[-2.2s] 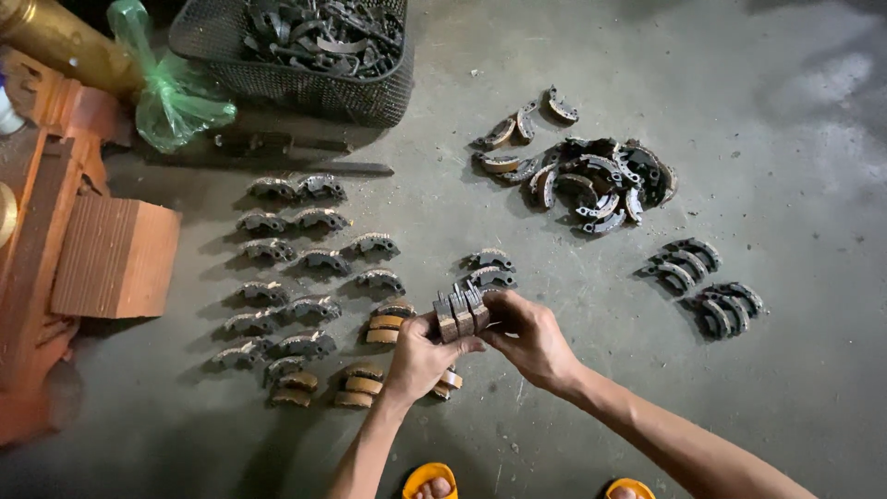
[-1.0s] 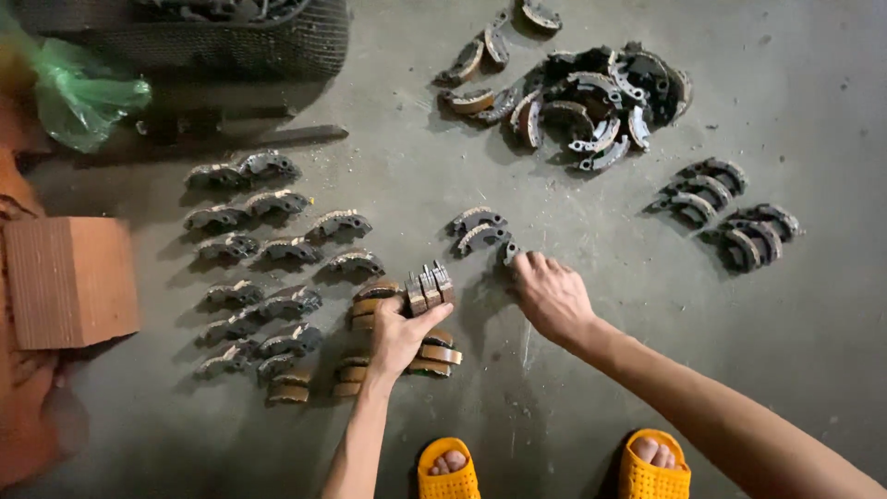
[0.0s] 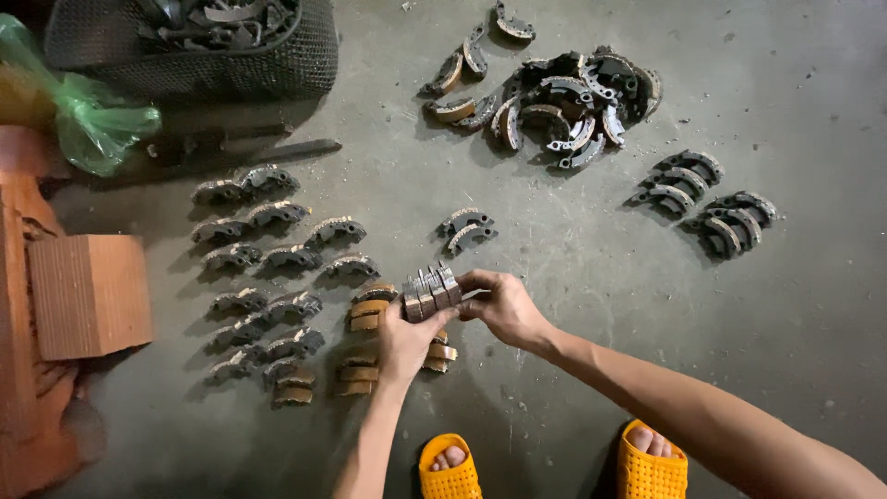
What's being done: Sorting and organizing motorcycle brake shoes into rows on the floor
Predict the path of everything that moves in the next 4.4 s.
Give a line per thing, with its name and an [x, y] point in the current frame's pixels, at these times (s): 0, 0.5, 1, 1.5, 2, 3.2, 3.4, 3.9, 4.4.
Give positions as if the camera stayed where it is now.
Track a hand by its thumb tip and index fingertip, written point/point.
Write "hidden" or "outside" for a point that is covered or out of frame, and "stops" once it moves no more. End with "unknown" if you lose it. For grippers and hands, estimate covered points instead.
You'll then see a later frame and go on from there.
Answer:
stack of brake shoes: [428, 294] [417, 295] [409, 300] [414, 295] [422, 295] [406, 296] [413, 286] [438, 288] [443, 289]
curved gray brake shoe: [450, 286] [436, 287] [428, 292] [430, 290] [438, 290] hidden hidden hidden hidden
curved gray brake shoe: [471, 234] [471, 234] [477, 258] [442, 286] [449, 287] [398, 285] [392, 238] [382, 158] [382, 158]
curved gray brake shoe: [466, 218] [466, 218] [466, 218] [466, 218] [466, 218] [466, 218] [467, 252] [430, 281] [433, 289]
left hand: [460, 314]/[441, 306] [446, 312]/[431, 308] [440, 311]/[426, 309] [440, 317]/[426, 312] [446, 316]/[432, 308] [405, 311]/[408, 294] [420, 299]/[424, 267] [466, 306]/[452, 291] [466, 304]/[456, 292]
right hand: [455, 309]/[450, 290] [476, 281]/[463, 259] [486, 283]/[488, 268] [454, 314]/[442, 291] [453, 317]/[445, 286] [465, 260]/[462, 235] [490, 279]/[483, 261] [467, 302]/[469, 275] [473, 303]/[474, 278]

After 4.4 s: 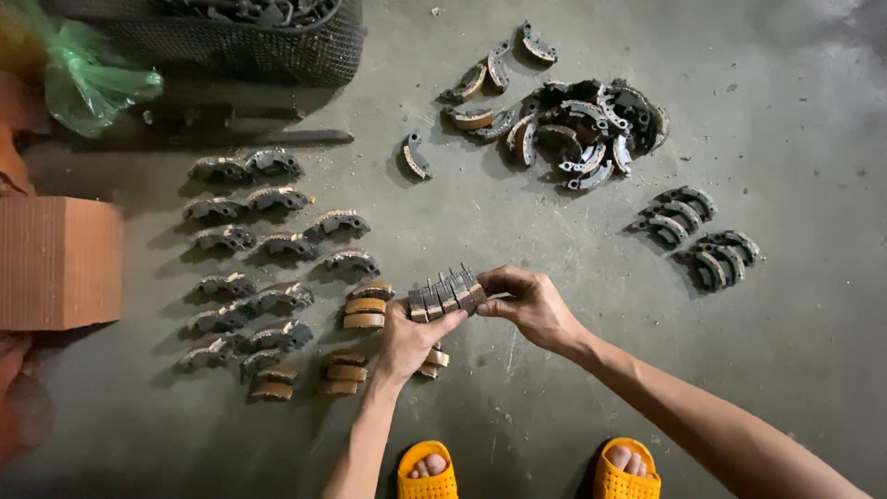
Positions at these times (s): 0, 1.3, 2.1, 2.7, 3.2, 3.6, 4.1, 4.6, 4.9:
stack of brake shoes: [443, 297] [447, 288] [451, 281] [390, 285] [430, 305] [438, 333] [410, 349] [414, 351] [420, 365]
curved gray brake shoe: [413, 157] [413, 157] [413, 157] [432, 234] [460, 313] [482, 359] [457, 389] [432, 387] [429, 415]
curved gray brake shoe: [471, 288] [485, 302] hidden hidden hidden hidden hidden hidden hidden
small bunch of brake shoes: hidden [479, 301] [599, 324] stops
left hand: [468, 312]/[456, 300] [481, 296]/[468, 312] [470, 297]/[448, 289] [421, 293]/[413, 288] [466, 322]/[451, 324] [470, 359]/[446, 374] [424, 327]/[418, 329] [396, 332]/[410, 349] [395, 352]/[409, 385]
right hand: [474, 311]/[474, 287] [452, 319]/[468, 276] [510, 300]/[526, 259] [448, 266]/[448, 242] [450, 331]/[448, 301] [454, 356]/[451, 329] [482, 357]/[448, 344] [501, 323]/[470, 319] [517, 335]/[478, 324]

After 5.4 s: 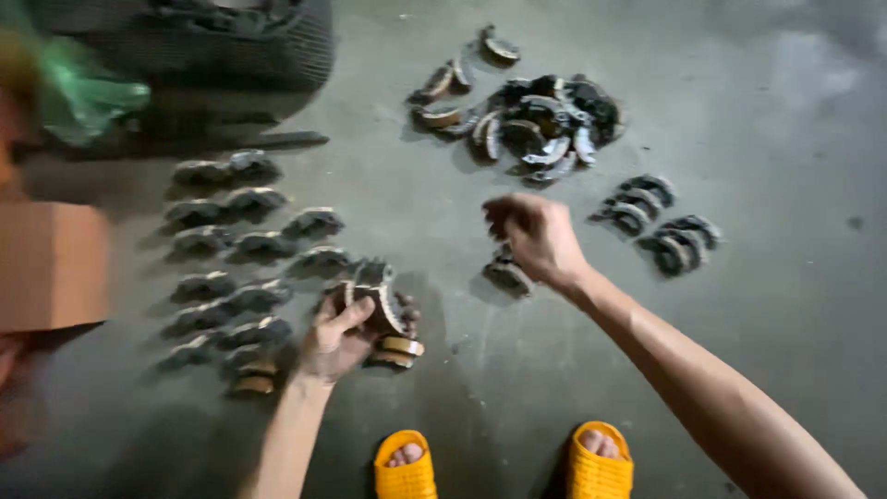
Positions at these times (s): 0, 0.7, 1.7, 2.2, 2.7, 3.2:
stack of brake shoes: [366, 292] [444, 333] [390, 290] [400, 285] [393, 337] [493, 329]
curved gray brake shoe: [387, 308] [462, 334] [461, 324] [461, 324] [484, 323] [522, 271]
small bunch of brake shoes: [509, 273] [495, 279] [561, 252] [473, 245] [494, 262] [515, 278]
left hand: [378, 300]/[392, 290] [452, 342]/[451, 332] [354, 277]/[375, 262] [357, 281]/[388, 266] [375, 308]/[395, 306] [498, 304]/[511, 300]
right hand: [511, 226]/[490, 223] [505, 309]/[507, 282] [557, 270]/[574, 240] [467, 271]/[476, 238] [502, 342]/[495, 305] [503, 302]/[520, 265]

